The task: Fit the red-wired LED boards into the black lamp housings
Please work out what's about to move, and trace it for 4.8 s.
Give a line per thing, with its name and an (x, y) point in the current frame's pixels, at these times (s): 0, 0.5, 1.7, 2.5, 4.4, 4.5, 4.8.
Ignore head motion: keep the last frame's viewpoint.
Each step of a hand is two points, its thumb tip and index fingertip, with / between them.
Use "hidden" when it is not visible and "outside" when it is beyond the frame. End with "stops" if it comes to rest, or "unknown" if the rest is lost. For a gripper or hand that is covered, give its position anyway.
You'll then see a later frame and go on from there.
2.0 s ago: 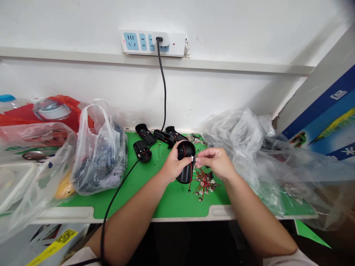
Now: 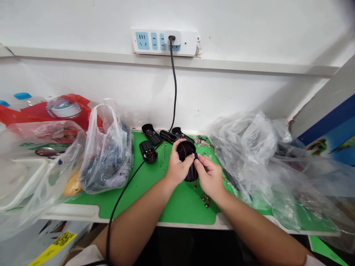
black lamp housing: (188, 160) (188, 161) (200, 159) (199, 158) hidden hidden hidden
black lamp housing: (148, 151) (148, 151) (148, 151) (148, 151) (187, 173) (193, 176) (191, 180)
left hand: (192, 155)/(185, 141) (193, 157)/(187, 144) (209, 175)/(206, 149) (209, 168)/(206, 154) unknown
right hand: (196, 161)/(190, 158) (197, 164)/(191, 166) (205, 155)/(202, 142) (204, 154)/(201, 145) (204, 184)/(199, 179) (212, 185)/(205, 178) (210, 179)/(200, 172)

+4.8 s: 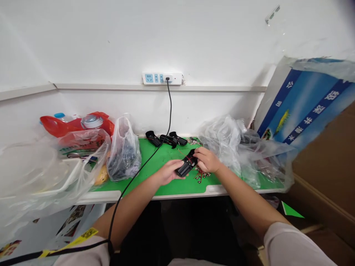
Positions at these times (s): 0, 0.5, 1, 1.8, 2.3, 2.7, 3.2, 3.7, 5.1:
black lamp housing: (187, 163) (185, 151) (183, 149) (182, 153) stops
left hand: (184, 164)/(187, 165) (188, 150)/(188, 149) (186, 148)/(184, 146) (186, 148)/(184, 147) (185, 148)/(182, 147) (186, 148)/(182, 144) (187, 148)/(182, 143) stops
right hand: (199, 161)/(192, 157) (199, 140)/(193, 138) (207, 156)/(203, 158) (208, 159)/(206, 160) (191, 148)/(190, 146) (188, 148)/(188, 147) (188, 149)/(188, 148) (187, 149)/(188, 148) (186, 154)/(182, 153)

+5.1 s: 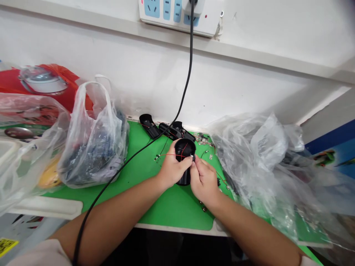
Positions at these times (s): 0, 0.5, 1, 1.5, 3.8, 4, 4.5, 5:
black lamp housing: (185, 160) (184, 160) (190, 168) (193, 159) hidden hidden hidden hidden
black lamp housing: (169, 132) (169, 132) (169, 132) (169, 132) (192, 185) (188, 214) (198, 164) (194, 162)
left hand: (191, 158)/(186, 142) (193, 157)/(188, 147) (201, 175)/(198, 157) (201, 172)/(194, 161) (105, 255)/outside (149, 222)/(156, 215) (203, 166)/(202, 158) (199, 162)/(199, 157)
right hand: (193, 165)/(186, 162) (198, 158)/(192, 153) (202, 156)/(198, 142) (198, 156)/(197, 143) (210, 161)/(198, 158) (201, 178)/(188, 178) (210, 144)/(202, 142) (224, 178)/(218, 176)

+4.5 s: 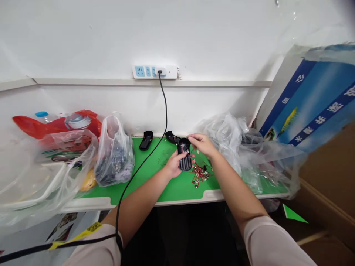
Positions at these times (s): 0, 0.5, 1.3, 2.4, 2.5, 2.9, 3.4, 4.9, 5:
black lamp housing: (184, 154) (182, 154) (179, 159) (176, 158) (177, 158) (177, 157) (177, 158) (174, 157) (174, 155)
left hand: (187, 155)/(188, 151) (185, 154)/(186, 152) (185, 154)/(183, 154) (182, 154)/(177, 151) (182, 154)/(177, 151) (182, 154)/(177, 150) (182, 154)/(177, 148) (179, 154)/(174, 149) (179, 153)/(175, 148)
right hand: (189, 140)/(186, 141) (209, 165)/(205, 164) (193, 154)/(194, 152) (186, 153)/(185, 151) (186, 153)/(185, 152) (184, 153)/(185, 152) (183, 154)/(184, 153) (179, 157)/(175, 160) (181, 154)/(177, 155)

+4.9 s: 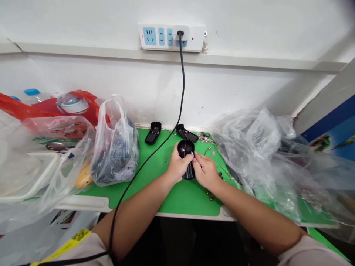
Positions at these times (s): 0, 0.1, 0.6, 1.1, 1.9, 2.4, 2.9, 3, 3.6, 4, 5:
black lamp housing: (187, 159) (187, 157) (193, 164) (196, 156) hidden hidden hidden hidden hidden hidden hidden
black lamp housing: (186, 134) (186, 134) (186, 134) (186, 134) (184, 135) (185, 131) (198, 134) (194, 137) (184, 140) (182, 140) (186, 142)
left hand: (193, 155)/(187, 147) (193, 153)/(188, 147) (205, 169)/(199, 152) (203, 164)/(199, 150) unknown
right hand: (194, 160)/(187, 161) (195, 155)/(190, 155) (201, 152)/(197, 137) (195, 156)/(193, 144) (192, 142)/(189, 130) (188, 143)/(191, 130) (195, 149)/(204, 138) (191, 151)/(200, 140) (196, 154)/(195, 150) (192, 163)/(189, 161) (192, 161)/(188, 165)

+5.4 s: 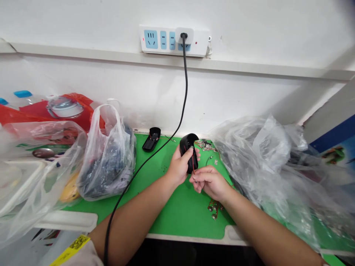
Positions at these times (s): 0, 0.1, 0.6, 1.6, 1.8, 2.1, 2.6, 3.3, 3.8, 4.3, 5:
black lamp housing: (189, 153) (189, 153) (191, 155) (192, 158) stops
left hand: (194, 149)/(191, 145) (194, 149)/(191, 145) (195, 157)/(197, 152) (196, 157)/(197, 152) (197, 156)/(197, 151) (201, 157)/(196, 151) (202, 158)/(196, 152) (199, 156)/(192, 150) stops
right hand: (193, 178)/(191, 181) (193, 178)/(192, 182) (216, 166)/(222, 174) (231, 184)/(229, 184) (226, 170)/(227, 171) (207, 166)/(206, 159) (209, 157)/(206, 155) (207, 161)/(205, 155) (206, 162)/(206, 155) (206, 162)/(207, 157) (207, 158)/(208, 156)

